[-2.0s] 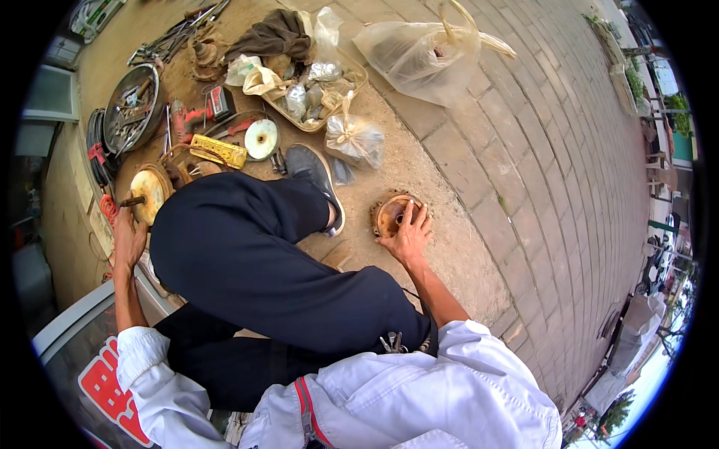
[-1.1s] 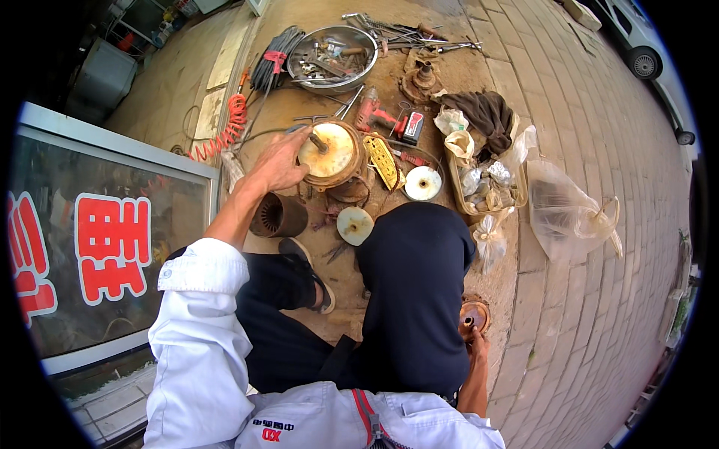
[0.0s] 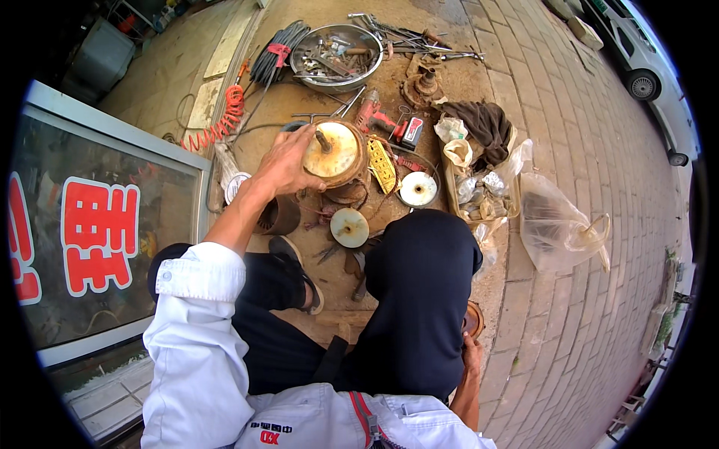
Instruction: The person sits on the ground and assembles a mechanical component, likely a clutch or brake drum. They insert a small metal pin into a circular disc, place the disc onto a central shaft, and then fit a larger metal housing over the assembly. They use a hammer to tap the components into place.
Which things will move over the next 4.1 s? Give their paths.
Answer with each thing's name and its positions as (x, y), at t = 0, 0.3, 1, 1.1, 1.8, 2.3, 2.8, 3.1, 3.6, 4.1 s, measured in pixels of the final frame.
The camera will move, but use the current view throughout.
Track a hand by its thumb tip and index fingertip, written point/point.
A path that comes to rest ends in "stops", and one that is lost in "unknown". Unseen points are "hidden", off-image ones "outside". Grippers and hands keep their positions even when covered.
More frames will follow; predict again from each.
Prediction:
rusty round metal housing: (473, 321) (489, 312) (453, 84) (391, 129) (344, 155) (321, 185) (331, 189) (328, 189) (328, 192) (335, 192)
left hand: (318, 188)/(310, 126) (299, 169)/(302, 126) (263, 100)/(293, 102) (269, 106)/(326, 115) (292, 177)/(294, 128) (244, 174)/(229, 178) (248, 174)/(237, 183) (246, 176)/(235, 184) (247, 183)/(235, 188) (255, 180)/(238, 187)
right hand: (466, 332)/(465, 332) (482, 319)/(487, 321) (513, 96)/(510, 74) (443, 128)/(448, 107) (393, 185)/(393, 141) (422, 197)/(407, 207) (445, 194)/(411, 212) (447, 196)/(408, 212) (439, 197)/(443, 210) (442, 189)/(449, 202)

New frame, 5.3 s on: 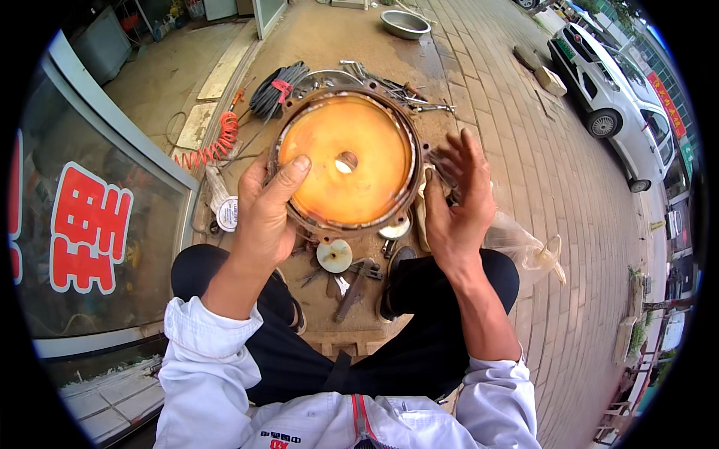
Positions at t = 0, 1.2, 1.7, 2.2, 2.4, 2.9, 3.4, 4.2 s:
rusty round metal housing: (346, 162) (355, 138) (375, 152) (309, 111) (311, 111) (360, 137) (349, 147) (303, 219)
left hand: (307, 158)/(313, 135) (317, 172)/(286, 133) (340, 205)/(289, 142) (265, 124)/(261, 99) (267, 124)/(267, 100) (317, 177)/(277, 124) (284, 174)/(349, 156) (281, 183)/(337, 158)
right hand: (437, 169)/(458, 133) (364, 191)/(353, 175) (373, 200)/(358, 167) (366, 196)/(350, 174) (370, 195)/(357, 177) (417, 164)/(402, 121) (401, 160)/(402, 128) (351, 231)/(370, 217)

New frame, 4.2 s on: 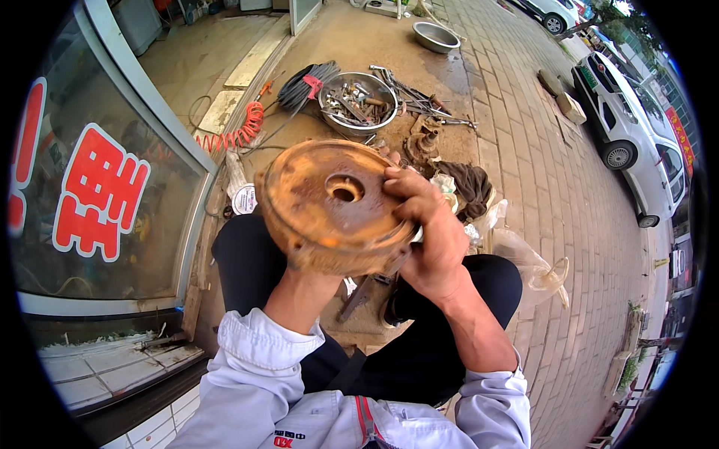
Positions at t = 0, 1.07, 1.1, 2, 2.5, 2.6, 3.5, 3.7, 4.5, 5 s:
rusty round metal housing: (335, 205) (441, 144) (444, 143) (411, 197) (335, 250) (330, 242) (421, 161) stops
left hand: (314, 169)/(370, 153) (334, 182)/(379, 176) (334, 182)/(379, 174) (305, 169)/(346, 155) (262, 205)/(309, 174) (262, 199)/(308, 166) (345, 197)/(361, 190) (351, 198)/(361, 190) (349, 205)/(354, 188) (327, 189)/(360, 186)
right hand: (380, 223)/(401, 210) (449, 181)/(457, 149) (450, 181)/(457, 149) (421, 205)/(421, 183) (378, 223)/(379, 212) (377, 214)/(378, 201) (439, 185)/(426, 174) (440, 186)/(428, 173) (443, 190)/(428, 162) (438, 195)/(435, 171)

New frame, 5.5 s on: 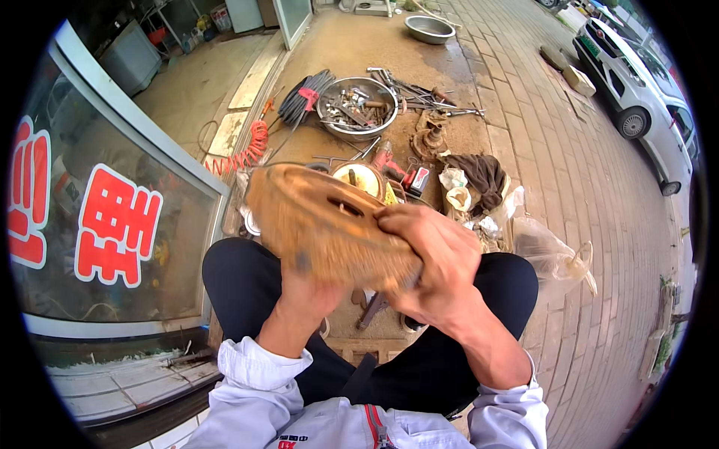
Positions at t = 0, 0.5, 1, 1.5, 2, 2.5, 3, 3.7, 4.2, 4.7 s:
rusty round metal housing: (335, 228) (322, 190) (369, 217) (448, 186) (468, 196) (462, 217) (461, 226) (443, 223) (452, 216) (450, 214)
off-white plastic impeller disc: (358, 252) (358, 252) (358, 252) (358, 252) (358, 252) (358, 252) (358, 252) (358, 252) (327, 264) (351, 312)
hammer with rusty brown handle: (371, 311) (371, 311) (371, 311) (371, 311) (371, 311) (371, 311) (377, 259) (385, 285) stops
left hand: (282, 188)/(329, 166) (273, 183)/(325, 157) (273, 169)/(316, 152) (277, 282)/(334, 189) (327, 226)/(326, 230) (344, 293)/(339, 288) (369, 302)/(354, 291) (351, 276)/(351, 276) (315, 269)/(318, 268) (335, 310)/(334, 306)
right hand: (390, 237)/(384, 202) (378, 214)/(382, 183) (416, 222)/(415, 197) (464, 184)/(454, 140) (474, 178)/(478, 145) (494, 223)/(490, 197) (492, 238)/(489, 200) (473, 234)/(464, 201) (477, 227)/(475, 200) (475, 221)/(471, 197)

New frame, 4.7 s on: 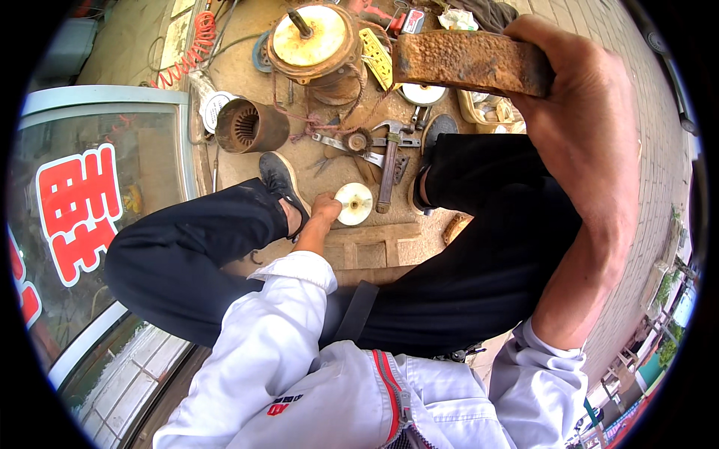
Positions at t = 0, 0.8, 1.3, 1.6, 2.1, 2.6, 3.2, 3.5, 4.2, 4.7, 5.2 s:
rusty round metal housing: (472, 63) outside outside outside (401, 7) (388, 158) (363, 189) (358, 172) (345, 117) (337, 101) (341, 96)
left hand: (335, 204)/(334, 198) outside (282, 25)/outside (268, 31)/outside (285, 52)/(313, 4) (345, 192)/(349, 170) (331, 227)/(331, 213) (317, 210)/(314, 195) (288, 152)/(292, 129) (278, 132)/(282, 112) (276, 127)/(279, 103)
right hand: (519, 79)/(509, 35) (461, 12)/outside outside outside (456, 1)/outside (409, 139)/(411, 132) (380, 175)/(389, 170) (370, 147)/(386, 144) (403, 49)/(371, 77) (395, 33)/(362, 58) (403, 39)/(376, 62)

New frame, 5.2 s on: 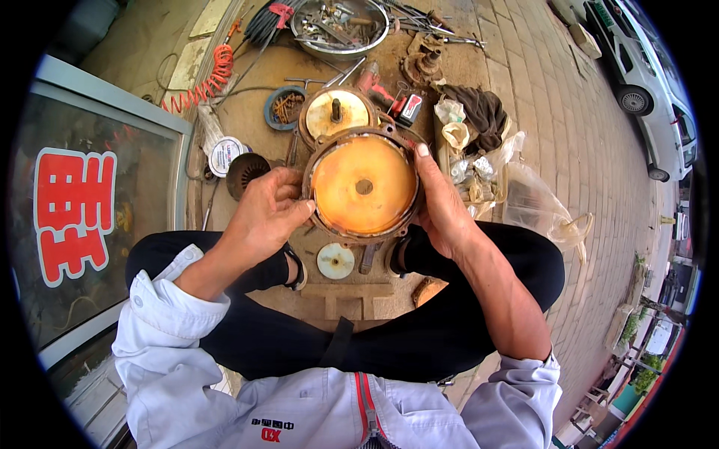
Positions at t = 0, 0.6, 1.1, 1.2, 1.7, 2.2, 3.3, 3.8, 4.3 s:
rusty round metal housing: (364, 185) (361, 192) (353, 193) (353, 190) (358, 183) (334, 110) (339, 130) (337, 127) (336, 123)
left hand: (314, 203)/(310, 179) (309, 221)/(304, 186) (302, 201)/(293, 161) (303, 197)/(297, 160) (304, 194)/(304, 170) (292, 130)/(285, 110) (304, 150)/(294, 131) (312, 162)/(290, 112) (330, 168)/(294, 105)
right hand: (419, 149)/(389, 157) (424, 167)/(391, 184) (409, 189)/(394, 175) (404, 195)/(397, 170) (399, 178)/(404, 150) (374, 86)/(373, 70) (370, 108)/(368, 95) (361, 120)/(377, 95) (368, 163)/(373, 95)

